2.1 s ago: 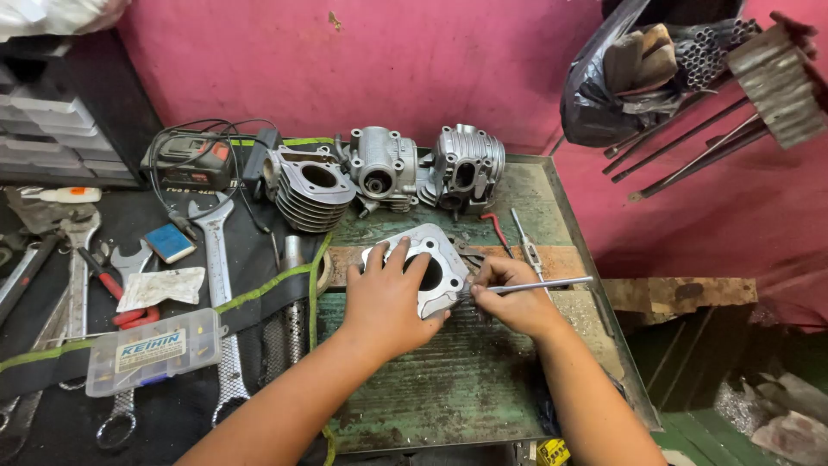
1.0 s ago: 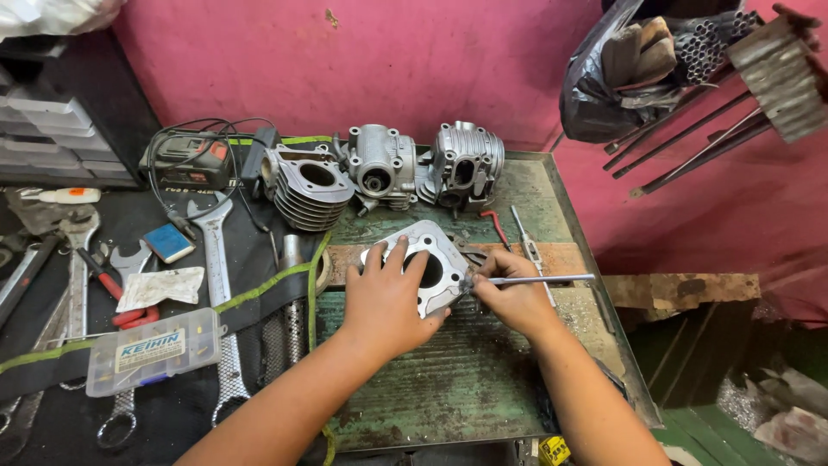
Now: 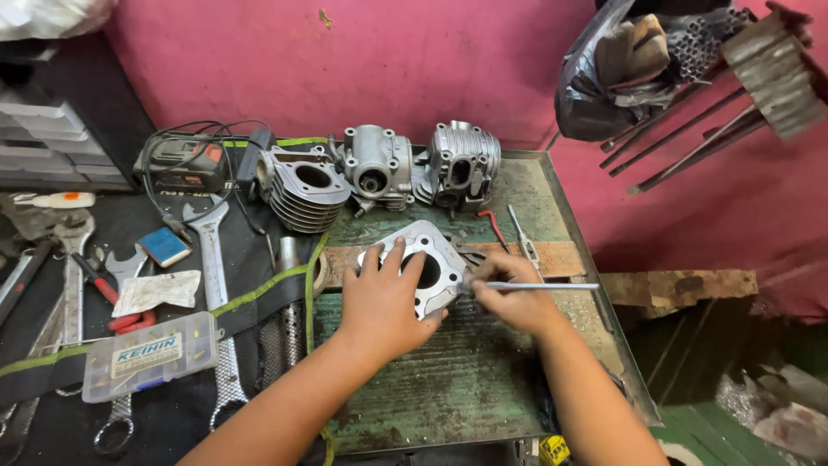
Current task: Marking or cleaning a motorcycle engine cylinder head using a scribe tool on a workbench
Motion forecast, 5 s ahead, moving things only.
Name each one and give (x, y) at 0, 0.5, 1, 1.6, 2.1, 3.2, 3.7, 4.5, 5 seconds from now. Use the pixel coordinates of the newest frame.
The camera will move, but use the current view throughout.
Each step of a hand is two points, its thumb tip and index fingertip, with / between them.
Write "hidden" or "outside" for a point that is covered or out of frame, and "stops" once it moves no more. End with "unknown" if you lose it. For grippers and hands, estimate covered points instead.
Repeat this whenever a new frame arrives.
long metal scribe rod: (534, 286) (527, 285) (522, 290) (525, 291) (527, 290) (527, 296) stops
left hand: (440, 313)/(421, 255) (453, 329)/(418, 254) (454, 324)/(420, 247) stops

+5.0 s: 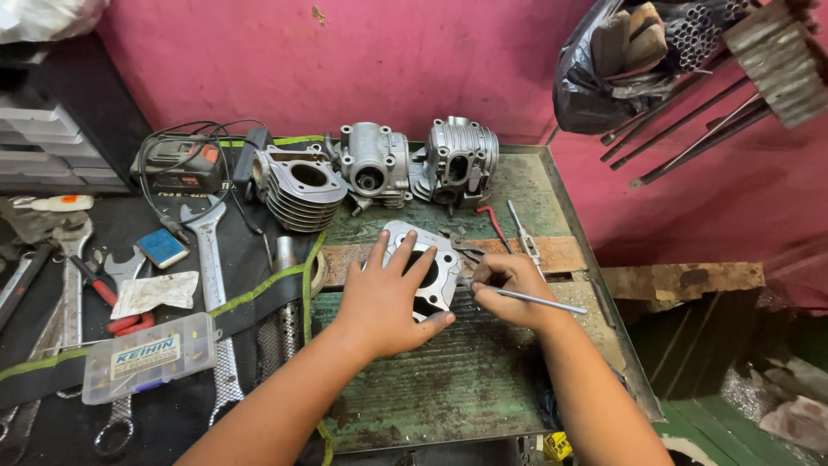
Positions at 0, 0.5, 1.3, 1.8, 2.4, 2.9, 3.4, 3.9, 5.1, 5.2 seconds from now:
long metal scribe rod: (525, 296) (521, 296) (514, 315) (517, 307) (519, 298) (516, 300) (520, 297) (518, 301) (515, 307) (518, 300)
left hand: (450, 318)/(433, 250) (451, 318)/(432, 250) (447, 319)/(434, 251) (444, 322)/(434, 251) (444, 324)/(436, 252) (442, 323)/(436, 251) (443, 323)/(437, 252) (444, 324)/(438, 252) (444, 343)/(439, 252) (444, 343)/(439, 252)
right hand: (473, 289)/(479, 287) (472, 285)/(479, 287) (457, 299)/(468, 301) (463, 297)/(458, 298) (464, 295)/(471, 299) (462, 298)/(471, 299) (467, 291)/(476, 294) (464, 297)/(473, 300) (458, 309)/(470, 312) (459, 301)/(470, 305)

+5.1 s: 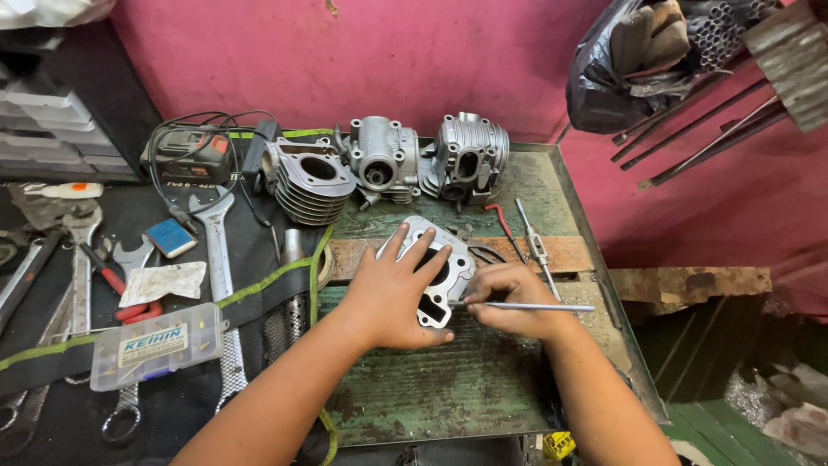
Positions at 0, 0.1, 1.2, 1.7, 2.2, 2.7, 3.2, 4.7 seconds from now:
long metal scribe rod: (524, 306) (527, 299) (524, 282) (525, 282) (524, 285) (526, 274) (521, 275) (520, 280)
right hand: (466, 306)/(478, 309) (467, 298)/(478, 302) (470, 295)/(470, 293) (467, 296)/(468, 294) (465, 303)/(468, 302) (463, 289)/(464, 288) (467, 287)/(467, 291) (463, 297)/(464, 308)

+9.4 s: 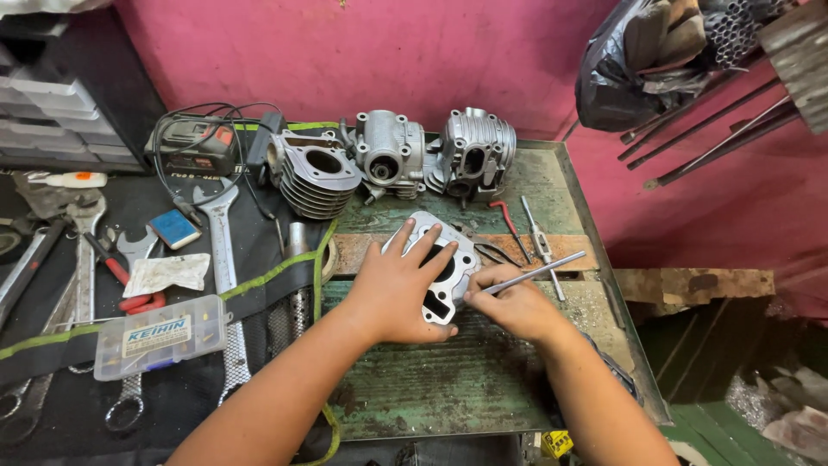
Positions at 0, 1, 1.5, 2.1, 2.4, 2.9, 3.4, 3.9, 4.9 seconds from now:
long metal scribe rod: (524, 277) (534, 272) (531, 263) (527, 275) (524, 269) (510, 267) (505, 261) (503, 267) (508, 271)
right hand: (468, 296)/(471, 305) (477, 270)/(477, 268) (474, 269)/(474, 270) (470, 275)/(469, 276) (468, 275)/(467, 278) (460, 272)/(461, 278) (457, 275)/(457, 278) (457, 277)/(456, 279) (460, 285)/(458, 290)

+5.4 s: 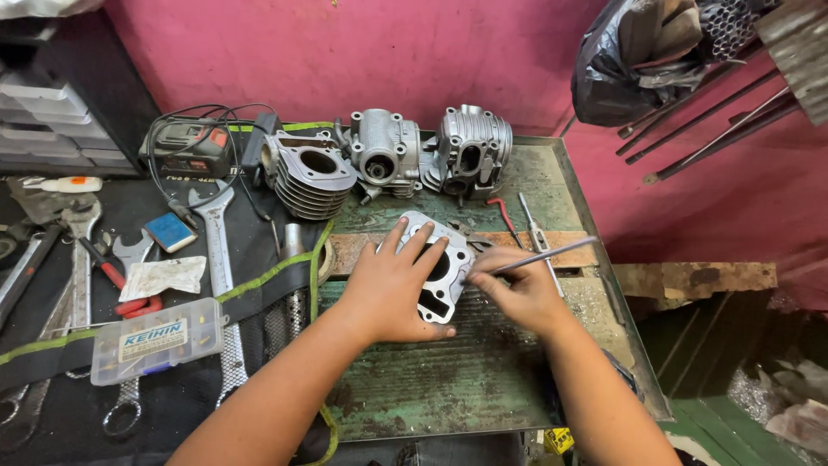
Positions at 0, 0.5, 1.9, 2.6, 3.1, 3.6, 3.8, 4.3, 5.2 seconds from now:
silver finned engine cylinder block: (430, 264) (419, 254) (432, 272) (418, 251) (421, 281) (410, 295) (415, 285) (431, 270) (424, 278)
long metal scribe rod: (533, 259) (558, 238) (547, 274) (551, 272) (555, 276) (504, 274) (494, 266) (497, 254) (512, 318)
left hand: (452, 336)/(442, 240) (432, 293)/(412, 257) (419, 240)/(416, 252) (384, 211)/(384, 216) (415, 219)/(406, 228) (431, 239)/(419, 253) (438, 250)/(431, 253) (461, 313)/(422, 237) (424, 279)/(426, 239)
right hand: (471, 275)/(469, 277) (498, 240)/(495, 238) (493, 261)/(492, 266) (510, 244)/(512, 239) (509, 247)/(503, 244) (483, 263)/(459, 252) (460, 272)/(454, 241) (485, 264)/(475, 237) (510, 340)/(498, 319)

